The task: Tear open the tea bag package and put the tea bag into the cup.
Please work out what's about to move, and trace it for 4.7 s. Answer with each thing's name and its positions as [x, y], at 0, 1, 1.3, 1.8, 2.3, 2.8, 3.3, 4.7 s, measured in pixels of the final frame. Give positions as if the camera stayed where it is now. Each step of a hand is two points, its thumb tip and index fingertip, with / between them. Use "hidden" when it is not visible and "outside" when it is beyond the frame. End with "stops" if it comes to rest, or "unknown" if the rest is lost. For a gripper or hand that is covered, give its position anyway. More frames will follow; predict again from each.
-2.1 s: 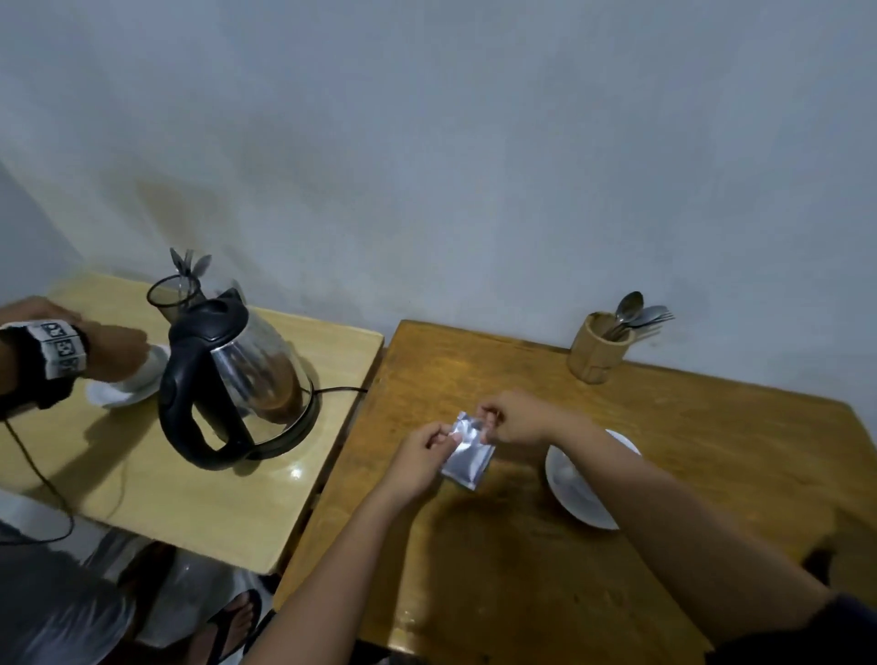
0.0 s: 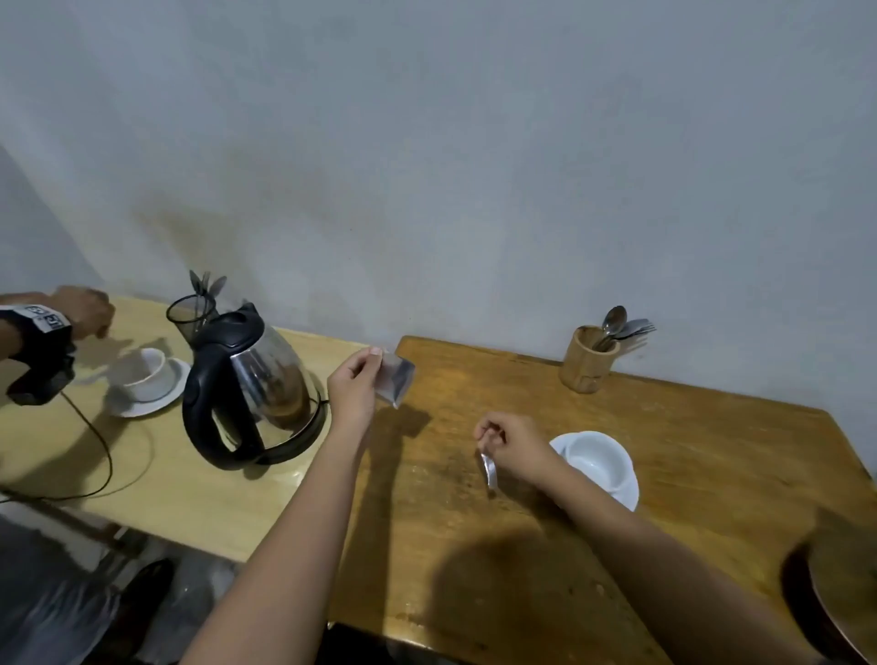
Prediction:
silver foil sachet: [393, 378] [481, 407] [566, 405] [641, 437] [619, 445] [611, 447] [606, 447] [603, 446]
narrow silver foil strip: [489, 470] [476, 514] stops
left hand: [377, 351]/[384, 353] [466, 381]/[469, 381] [547, 385]/[550, 385] [625, 435]/[615, 395] [598, 437]/[598, 438] [588, 449]/[590, 454] [582, 440]/[584, 442] [586, 436]/[584, 445]
right hand: [495, 441]/[477, 448] [471, 445]/[481, 434] [565, 423]/[566, 430] [647, 439]/[646, 439] [622, 437]/[617, 438] [621, 437]/[617, 442] [617, 436]/[607, 436] [611, 445]/[607, 445]

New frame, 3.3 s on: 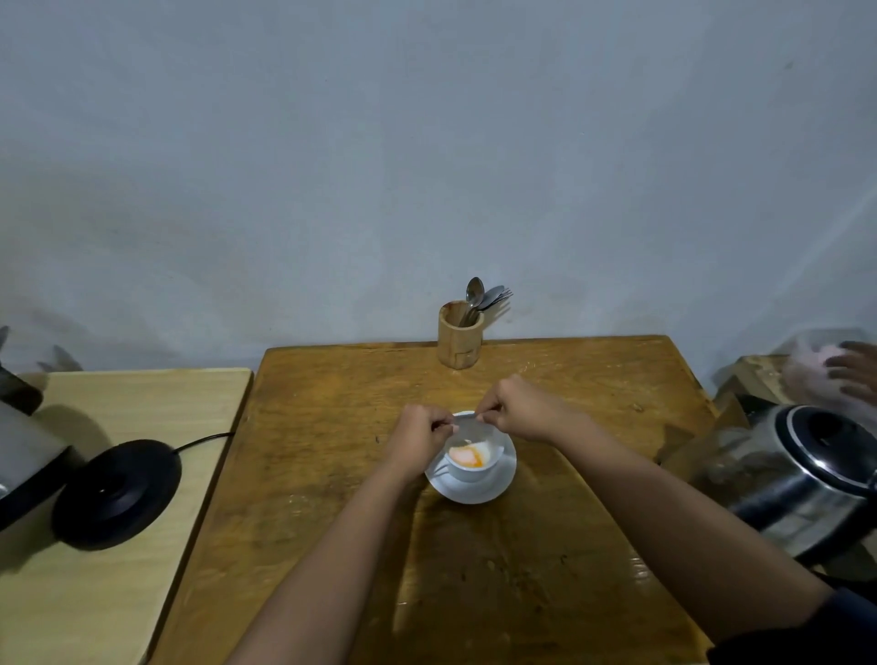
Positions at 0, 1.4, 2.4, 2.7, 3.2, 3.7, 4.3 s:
silver foil sachet: [471, 429] [469, 429] [464, 420] [400, 419] [358, 519] [362, 522] [370, 506]
left hand: [453, 425]/[456, 425] [454, 421]/[456, 429] [446, 416]/[447, 423] [383, 428]/[388, 430] [333, 526]/[337, 513] [340, 539]/[337, 511] [360, 514]/[360, 491]
right hand: [482, 414]/[474, 416] [478, 425]/[476, 424] [474, 414]/[483, 424] [415, 422]/[416, 417] [370, 526]/[373, 516] [372, 534]/[367, 512] [424, 494]/[411, 481]

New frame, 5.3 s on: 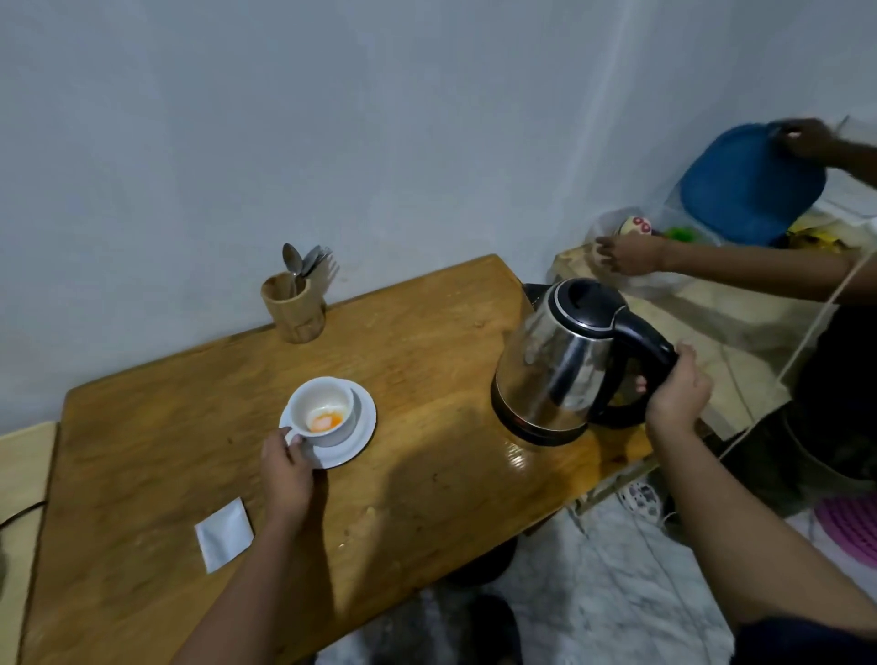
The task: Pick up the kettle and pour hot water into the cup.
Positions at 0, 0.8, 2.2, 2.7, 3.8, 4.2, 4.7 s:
steel electric kettle with black handle: [566, 361] [528, 345] [353, 367] [355, 372] [362, 378] [364, 381] [368, 385]
left hand: [293, 435]/[299, 433] [293, 428]/[300, 426] [288, 428]/[296, 419] stops
right hand: [685, 343]/[657, 361] [625, 296]/[610, 316] [399, 273]/[414, 299] [400, 277]/[414, 305] [409, 283]/[418, 315] [412, 285]/[421, 318] [416, 288]/[422, 324]

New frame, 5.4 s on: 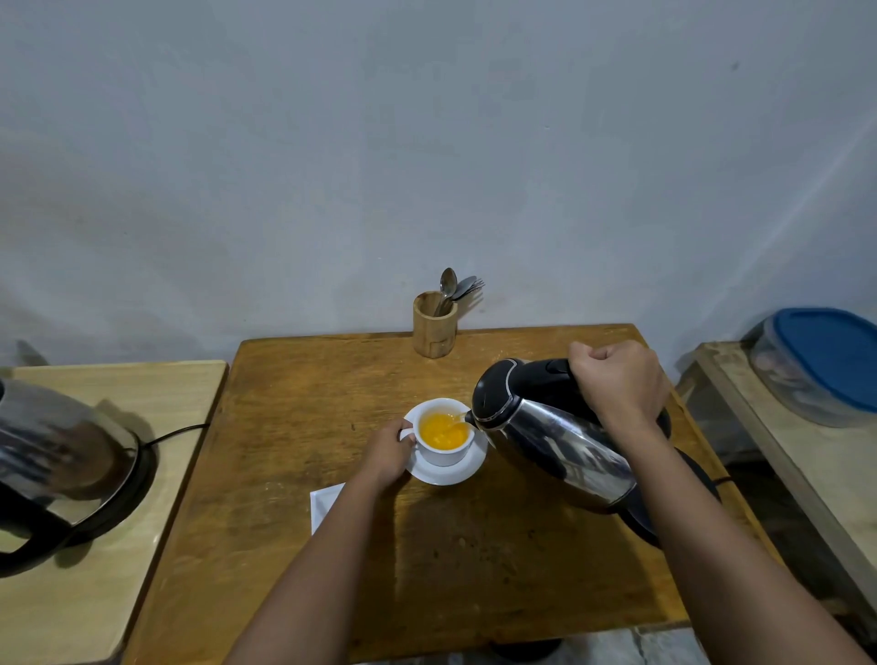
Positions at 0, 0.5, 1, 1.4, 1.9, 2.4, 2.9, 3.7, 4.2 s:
steel electric kettle with black handle: [554, 435] [558, 437] [558, 436] [559, 435] [585, 420] [680, 441] [701, 453] stops
right hand: [585, 347]/[590, 384] [588, 347]/[594, 385] [590, 345]/[594, 383] [598, 346]/[602, 381] [687, 368]/[663, 396] [824, 434]/[801, 454] [868, 479]/[847, 499] outside/[868, 503] outside/[867, 499]

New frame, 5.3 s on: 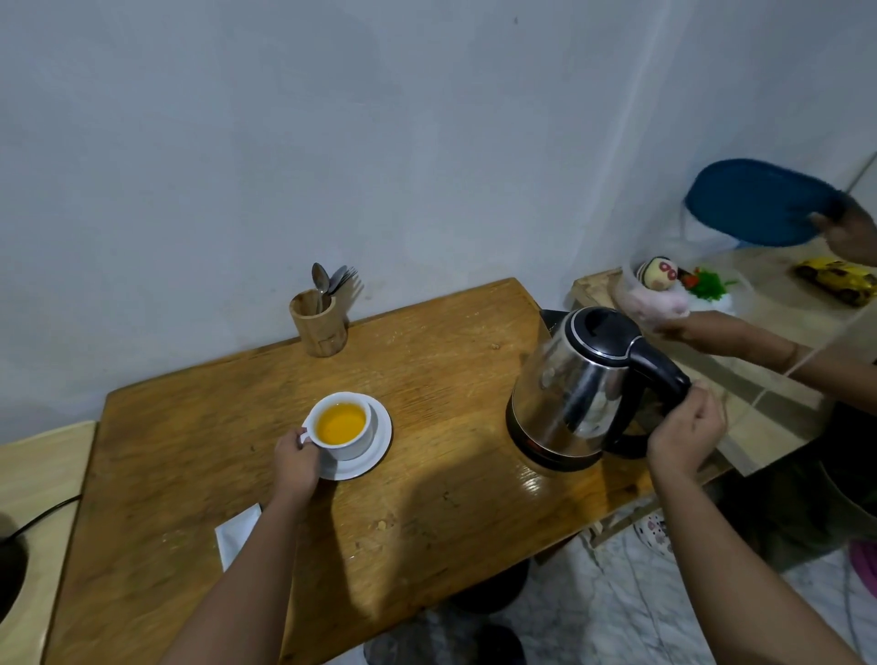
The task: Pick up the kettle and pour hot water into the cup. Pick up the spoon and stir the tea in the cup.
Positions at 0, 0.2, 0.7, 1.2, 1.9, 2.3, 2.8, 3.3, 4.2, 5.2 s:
steel electric kettle with black handle: [575, 388] [575, 387] [584, 372] stops
metal spoon: [321, 284] [321, 284] [321, 284] [321, 284] [319, 281] [312, 279] [294, 301] [345, 398] [332, 408] [341, 413]
right hand: [702, 385]/[668, 394] [689, 384]/[673, 371] [551, 362]/[535, 343] [360, 332]/[348, 326] [315, 296]/[311, 304] [311, 291]/[308, 299] [300, 307]/[300, 312] [365, 385]/[366, 391] [325, 390]/[324, 394] [329, 392]/[329, 398]

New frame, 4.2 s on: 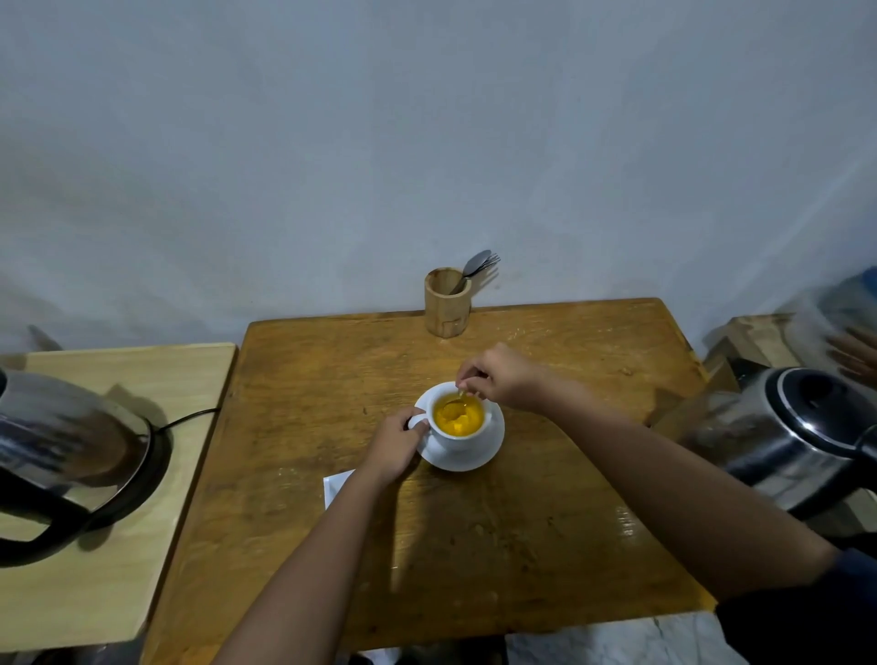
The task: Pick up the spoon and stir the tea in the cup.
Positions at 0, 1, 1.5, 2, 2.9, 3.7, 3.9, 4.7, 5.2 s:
metal spoon: [462, 399] [470, 407] [456, 400] [456, 406] [456, 403] [458, 400] [466, 397] [477, 378] [501, 350]
right hand: [461, 380]/[456, 382] [465, 384]/[461, 388] [451, 378]/[448, 380] [450, 383]/[451, 389] [450, 384]/[448, 387] [451, 376]/[449, 380] [463, 379]/[460, 384] [484, 359]/[480, 366] [541, 330]/[531, 332]

